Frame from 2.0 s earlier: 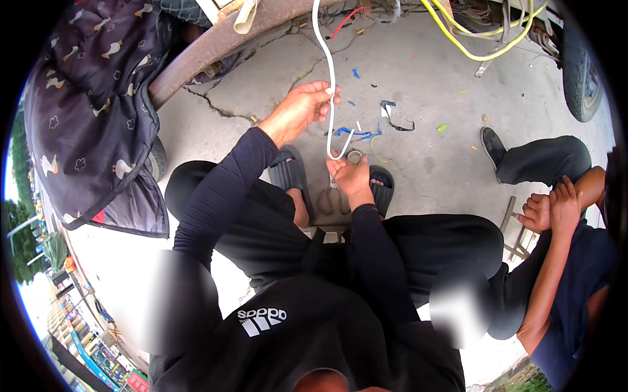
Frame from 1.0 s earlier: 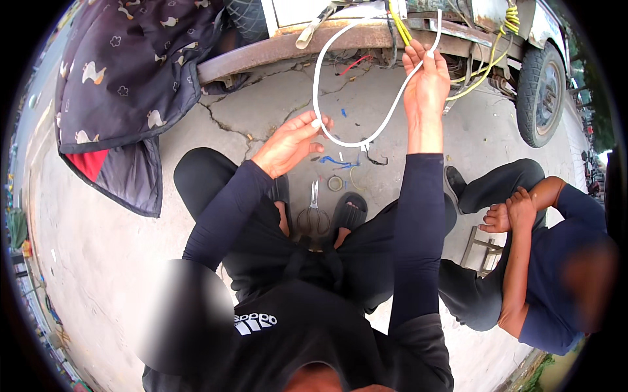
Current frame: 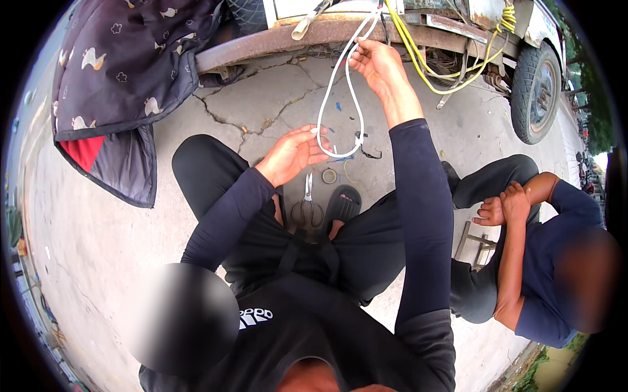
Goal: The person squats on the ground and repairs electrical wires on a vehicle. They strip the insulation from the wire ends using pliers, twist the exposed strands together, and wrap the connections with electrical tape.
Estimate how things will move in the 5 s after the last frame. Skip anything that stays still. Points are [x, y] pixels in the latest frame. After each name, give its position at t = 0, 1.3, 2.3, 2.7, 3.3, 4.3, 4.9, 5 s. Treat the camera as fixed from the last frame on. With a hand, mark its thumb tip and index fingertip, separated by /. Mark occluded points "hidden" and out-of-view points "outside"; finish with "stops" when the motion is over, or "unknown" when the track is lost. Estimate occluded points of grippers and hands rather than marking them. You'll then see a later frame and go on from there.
white electrical cable: [320, 127] [331, 121] [360, 100] [349, 91] [333, 58] [347, 91] [378, 41] [378, 41]
metal scissors: [307, 201] [307, 201] [318, 202] [322, 202] [363, 163] [338, 167] [346, 189] [369, 167]
short length of white cable: [349, 83] [346, 97] [366, 88] [358, 78] hidden [292, 127] [301, 152] [278, 162]
left hand: [315, 130]/[325, 133] [323, 139]/[334, 148] [344, 149]/[354, 159] [339, 173]/[340, 164] [299, 119]/[304, 123] [299, 141]/[302, 151] [304, 154]/[307, 157] [304, 180]/[304, 175]
right hand: [361, 40]/[356, 43] [397, 106]/[385, 104] [303, 198]/[304, 195] [315, 187]/[315, 189] [348, 195]/[349, 154] [340, 185]/[336, 156] [347, 200]/[345, 183] [356, 184]/[360, 162]

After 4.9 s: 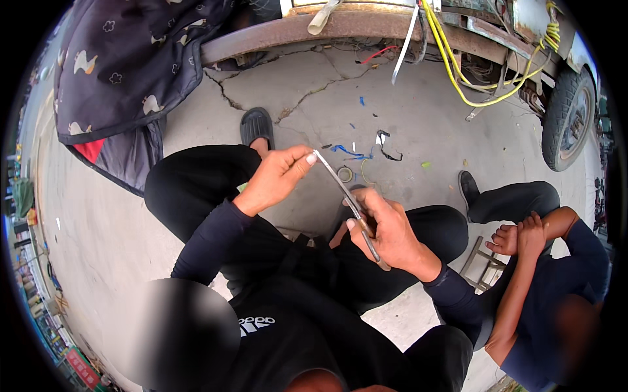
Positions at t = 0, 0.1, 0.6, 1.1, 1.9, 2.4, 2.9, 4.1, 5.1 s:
white electrical cable: [405, 47] [405, 47] [405, 47] [385, 52] outside outside outside outside [401, 25]
metal scissors: [354, 207] [396, 185] [523, 141] [542, 157] [519, 35] [472, 34] [465, 28] [470, 39] [458, 41]
short length of white cable: [314, 154] [291, 158] [293, 202] stops
left hand: [315, 161]/[319, 163] [315, 183]/[317, 176] [381, 104]/[389, 90] [376, 112]/[372, 104] [414, 69]/[407, 76] [382, 35]/[391, 42] [388, 46]/[395, 44] [407, 35]/[403, 49] [406, 15]/[405, 44]
right hand: [353, 220]/[354, 202] [365, 205]/[373, 182] [461, 140]/[462, 125] [460, 139]/[469, 123] [442, 60]/[455, 43] [417, 91]/[438, 68] [402, 98]/[429, 67] [411, 87]/[421, 62] [411, 76]/[419, 52]

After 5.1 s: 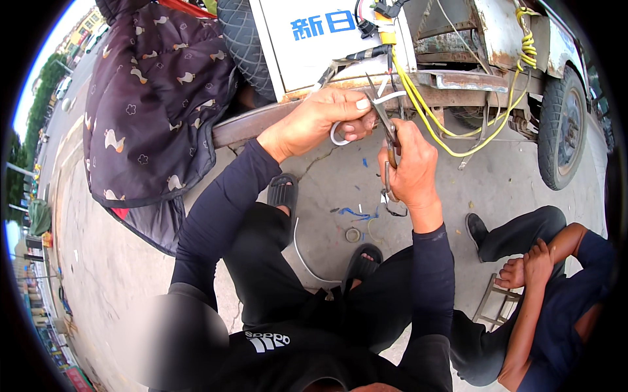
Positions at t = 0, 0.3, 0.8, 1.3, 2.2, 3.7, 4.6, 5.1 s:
white electrical cable: [339, 140] [371, 102] [353, 149] [376, 97] [347, 143] [353, 109] [359, 100] [353, 102]
metal scissors: [391, 137] [385, 140] [393, 130] [384, 138] [390, 136] [425, 134] [384, 166] [375, 156]
left hand: [366, 101]/[372, 126] [366, 107]/[355, 110] [364, 104]/[370, 114] [357, 105]/[366, 92] [366, 98]/[374, 106] [374, 149]/[375, 148] [351, 128]/[357, 124] [347, 138]/[352, 134]
right hand: [389, 147]/[392, 124] [379, 158]/[390, 133] [393, 141]/[395, 119] [376, 156]/[386, 132] [385, 156]/[393, 129] [391, 137]/[405, 111] [370, 168]/[385, 141] [370, 169]/[381, 141]

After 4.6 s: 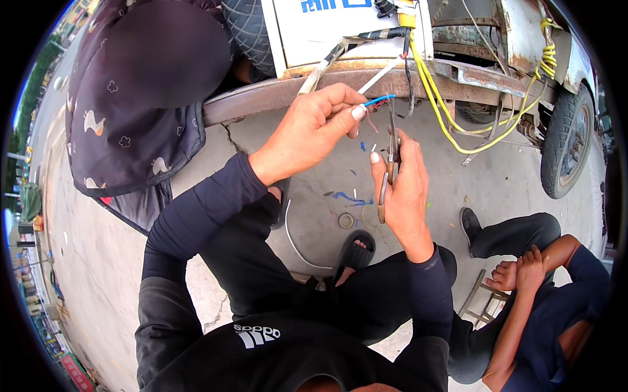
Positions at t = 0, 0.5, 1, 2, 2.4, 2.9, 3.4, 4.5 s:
white electrical cable: [373, 82] [366, 84] [372, 83] [380, 81] [369, 98] [353, 132] [356, 139] [362, 145]
metal scissors: [392, 157] [383, 145] [385, 150] [402, 149] [399, 163] [377, 135] [377, 132] [379, 142]
left hand: [361, 113]/[367, 108] [356, 124]/[361, 120] [357, 124]/[362, 120] [376, 118]/[380, 121] [349, 89]/[361, 86] [359, 100]/[365, 93] [359, 101]/[363, 105] [368, 92]/[370, 92]
right hand: [376, 158]/[396, 130] [376, 158]/[391, 130] [379, 168]/[391, 141] [379, 164]/[397, 131] [377, 175]/[390, 149] [365, 149]/[383, 121] [369, 151]/[384, 124] [354, 166]/[366, 128]

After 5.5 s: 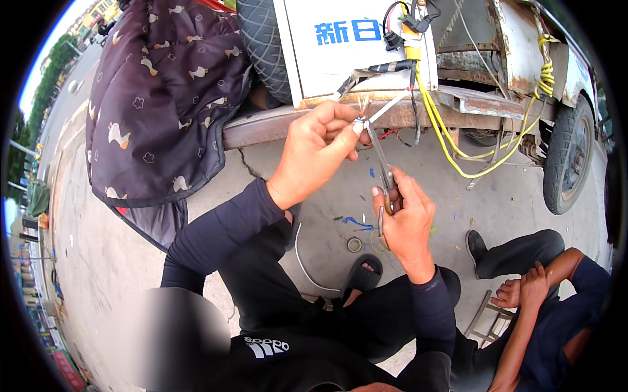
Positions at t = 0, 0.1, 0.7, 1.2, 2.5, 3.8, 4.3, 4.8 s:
white electrical cable: [381, 112] [380, 109] [365, 109] [385, 111] [382, 118] [364, 118] [379, 113] [363, 114]
metal scissors: [388, 181] [388, 182] [384, 186] [381, 188] [376, 179] [495, 188] [337, 258] [328, 265]
left hand: [359, 127]/[362, 119] [359, 129]/[360, 119] [357, 132]/[358, 122] [361, 133]/[360, 125] [360, 130]/[358, 130] [347, 140]/[355, 139] [361, 132]/[368, 139] [351, 148]/[358, 148]
right hand: [378, 192]/[391, 169] [377, 192]/[390, 170] [373, 198]/[384, 181] [367, 202]/[359, 190] [369, 194]/[382, 176] [422, 194]/[435, 175] [329, 257]/[338, 257] [373, 173]/[362, 154]

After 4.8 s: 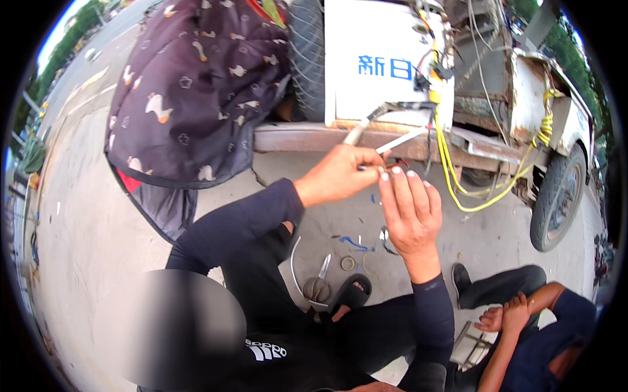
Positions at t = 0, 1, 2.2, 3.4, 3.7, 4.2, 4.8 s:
white electrical cable: [392, 144] [390, 151] [366, 153] [364, 151] [370, 151] [377, 145] [377, 147]
left hand: [378, 171]/[382, 173] [388, 186]/[387, 184] [383, 194]/[381, 186] [378, 183]/[379, 175] [392, 178]/[391, 171] [404, 172]/[405, 168] [407, 169]/[405, 165]
right hand: [394, 195]/[389, 178] [400, 186]/[401, 178] [390, 190]/[388, 193] [418, 167]/[416, 160] [417, 161]/[411, 156] [414, 173]/[409, 168] [413, 167]/[410, 163]

